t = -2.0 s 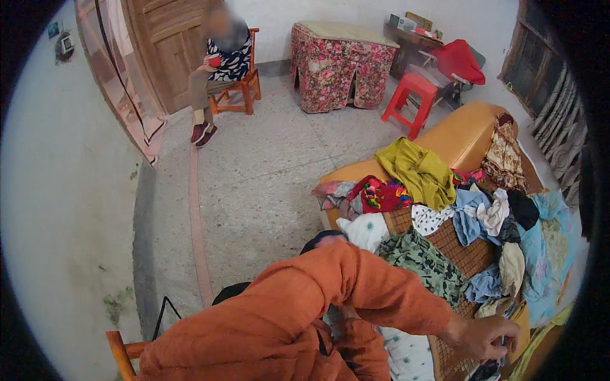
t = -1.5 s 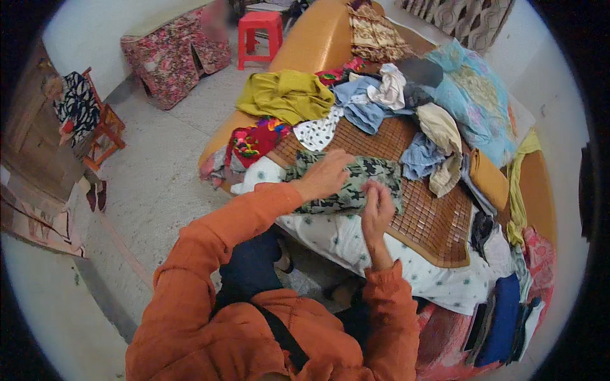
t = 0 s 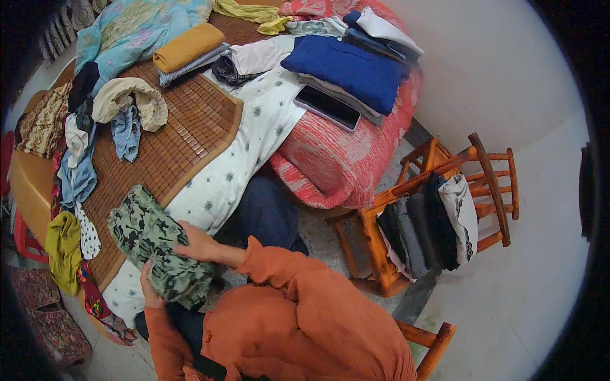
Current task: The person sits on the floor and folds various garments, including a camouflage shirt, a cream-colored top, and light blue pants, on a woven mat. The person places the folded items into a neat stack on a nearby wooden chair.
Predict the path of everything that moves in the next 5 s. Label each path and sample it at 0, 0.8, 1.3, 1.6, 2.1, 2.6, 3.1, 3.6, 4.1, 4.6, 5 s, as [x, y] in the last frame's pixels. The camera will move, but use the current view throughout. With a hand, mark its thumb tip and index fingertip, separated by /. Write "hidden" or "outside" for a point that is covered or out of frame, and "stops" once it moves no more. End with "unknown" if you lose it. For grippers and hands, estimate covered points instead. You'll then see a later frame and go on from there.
green camouflage garment: [160, 248] [155, 240] [122, 230] [136, 216] [127, 218] [138, 214] stops
wooden chair with dark top rail: [400, 233] [400, 233] [400, 233] [400, 233] [400, 233] [400, 233] [400, 233] [429, 249] [418, 244] [407, 255] [410, 268]
stack of folded gray, black and white clothes: [429, 227] [429, 227] [429, 227] [429, 227] [429, 227] [429, 227] [429, 227] [429, 227] [428, 225] [434, 261] [438, 280]
left hand: [149, 261]/[156, 252] [152, 259]/[157, 249] [119, 245]/[130, 231] [130, 228]/[138, 222] [145, 232]/[133, 224] [145, 237]/[140, 232] [132, 238]/[126, 230] [132, 244]/[124, 225] [124, 244]/[120, 227] [126, 250]/[122, 231] [127, 247]/[122, 231]
right hand: [173, 251]/[176, 226] [166, 272]/[157, 240] [243, 235]/[233, 221] [273, 234]/[262, 226] [334, 236]/[333, 224] [407, 271]/[410, 264] [425, 293]/[426, 288] [436, 283]/[436, 276] [420, 279]/[420, 273] [419, 316]/[417, 311] [408, 339]/[405, 336]

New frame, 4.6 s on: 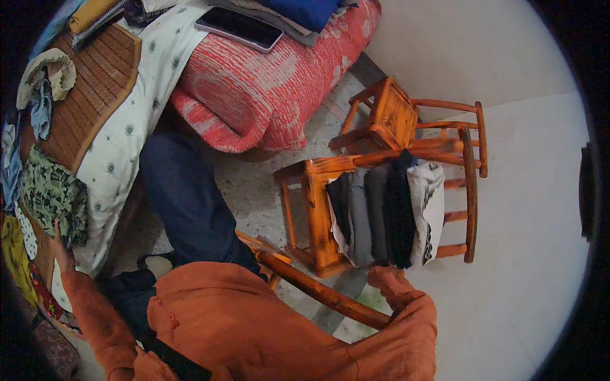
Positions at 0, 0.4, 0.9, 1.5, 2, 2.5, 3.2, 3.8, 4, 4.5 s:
wooden chair with dark top rail: [348, 210] [355, 224] [346, 224] [336, 221] [345, 216] [362, 202] [339, 200] stops
small orange wooden chair: [396, 119] [396, 119] [396, 119] [396, 119] [396, 119] [396, 119] [391, 113] [383, 114] [379, 116] [374, 115]
stack of folded gray, black and white clothes: [386, 211] [392, 233] [389, 239] [391, 211] [399, 224] [409, 212] stops
left hand: [61, 240]/[53, 221] [59, 237]/[52, 221] [54, 246]/[52, 239] [60, 235]/[57, 228] [58, 236]/[56, 229] [58, 236]/[55, 227] [53, 249]/[51, 242] [53, 249]/[55, 241] [55, 244]/[56, 236] [58, 239]/[59, 232]
right hand: [373, 271]/[371, 265] [364, 297]/[361, 293] [356, 301]/[349, 301] [314, 240]/[310, 237] [308, 232]/[307, 229] [314, 193]/[312, 191] [361, 124]/[373, 122] [368, 134]/[374, 130] [364, 144]/[371, 137] [360, 143]/[368, 133]

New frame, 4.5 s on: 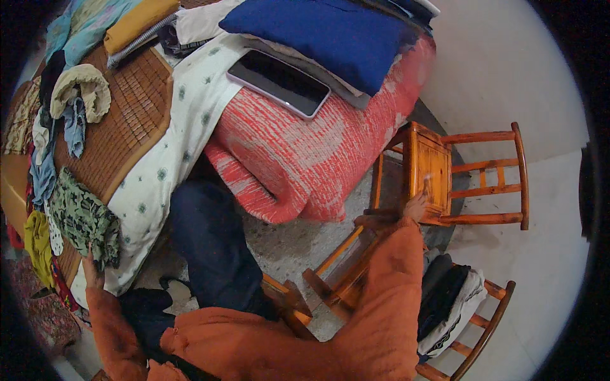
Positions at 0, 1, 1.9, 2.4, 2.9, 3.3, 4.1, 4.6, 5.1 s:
green camouflage garment: [84, 217] [103, 231] [126, 231] [188, 212] [493, 164] [439, 187] stops
left hand: [89, 245]/[91, 236] [137, 250]/[141, 236] [126, 230]/[130, 216] [171, 283]/[174, 268] [190, 289]/[191, 277] [187, 295]/[190, 283] [175, 327]/[177, 327] [165, 346]/[169, 345] [82, 253]/[74, 248]
right hand: [412, 202]/[421, 193] [151, 249]/[150, 233] [153, 245]/[154, 216] [228, 234]/[226, 208] [483, 170]/[490, 166] [367, 184]/[382, 182] [152, 358]/[154, 366] [89, 231]/[89, 232] [91, 122]/[94, 116]

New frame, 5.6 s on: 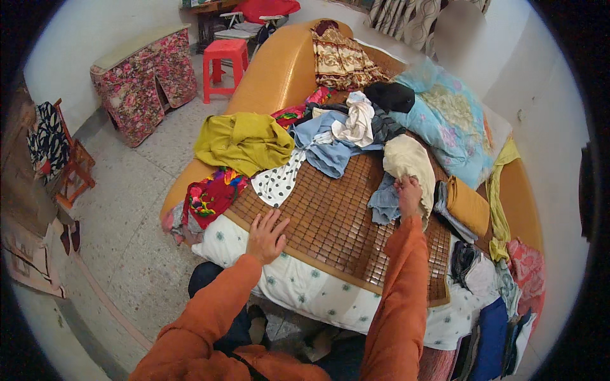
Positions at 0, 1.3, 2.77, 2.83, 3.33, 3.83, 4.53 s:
cream-colored pants: [410, 167] hidden [287, 256] [286, 282] [247, 247] [366, 294] [303, 274]
light blue denim pants: [385, 201] [388, 243] [397, 188] stops
right hand: [404, 175]/[405, 174] [385, 264]/[407, 257] [359, 214]/[361, 198] [342, 258]/[337, 248] outside/[325, 361] [492, 278]/[498, 260] [340, 285]/[341, 278]

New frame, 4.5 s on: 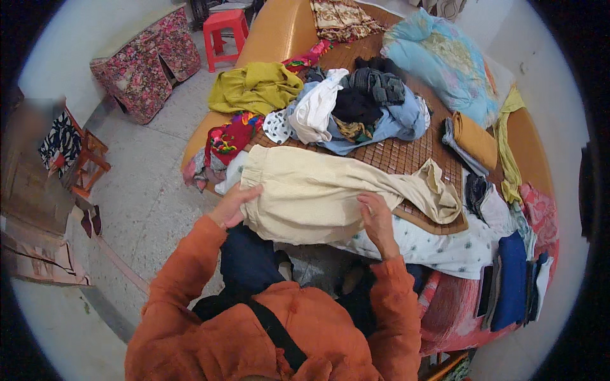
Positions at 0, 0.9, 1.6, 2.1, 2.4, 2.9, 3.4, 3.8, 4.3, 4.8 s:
cream-colored pants: [324, 195] [261, 211] [308, 216] [294, 244] [289, 216] [261, 223] [282, 220] [286, 214] [297, 219] [292, 220]
left hand: [261, 186]/[269, 175] [189, 191]/[199, 160] [276, 235]/[299, 222] [243, 249]/[263, 246] [241, 240]/[252, 234] [210, 233]/[206, 216] [229, 253]/[227, 240] [227, 254]/[222, 240] [237, 248]/[232, 238] [219, 244]/[214, 235]
right hand: [361, 205]/[361, 197] [311, 212]/[315, 200] [294, 239]/[302, 203] [417, 182]/[416, 171] [365, 181]/[368, 176] [333, 247]/[329, 242] [404, 198]/[404, 195] [386, 181]/[387, 181] [408, 211]/[413, 208] [418, 209]/[418, 195]

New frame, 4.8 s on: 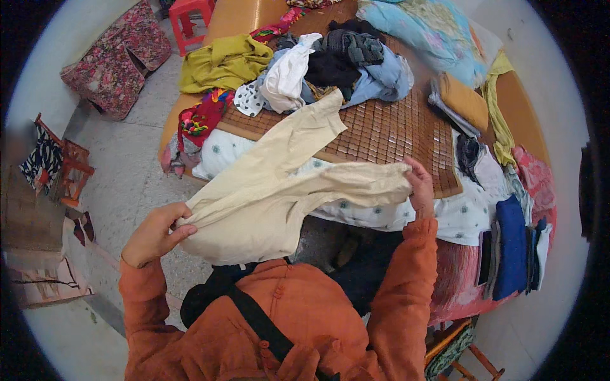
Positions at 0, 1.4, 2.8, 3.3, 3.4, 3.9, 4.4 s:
cream-colored pants: [272, 195] [269, 188] [218, 113] [293, 157] [290, 163] [334, 157] [300, 160]
left hand: [194, 232]/[188, 223] [174, 232]/[166, 220] [78, 154]/[76, 147] [79, 175]/[78, 167] [82, 153]/[80, 141] [280, 92]/[283, 72] [203, 166]/[193, 141]
right hand: [407, 173]/[406, 158] [360, 132]/[362, 131] [554, 102]/[550, 92] [512, 121]/[506, 99] [519, 121]/[512, 105] [472, 144]/[478, 132] [360, 165]/[372, 143]

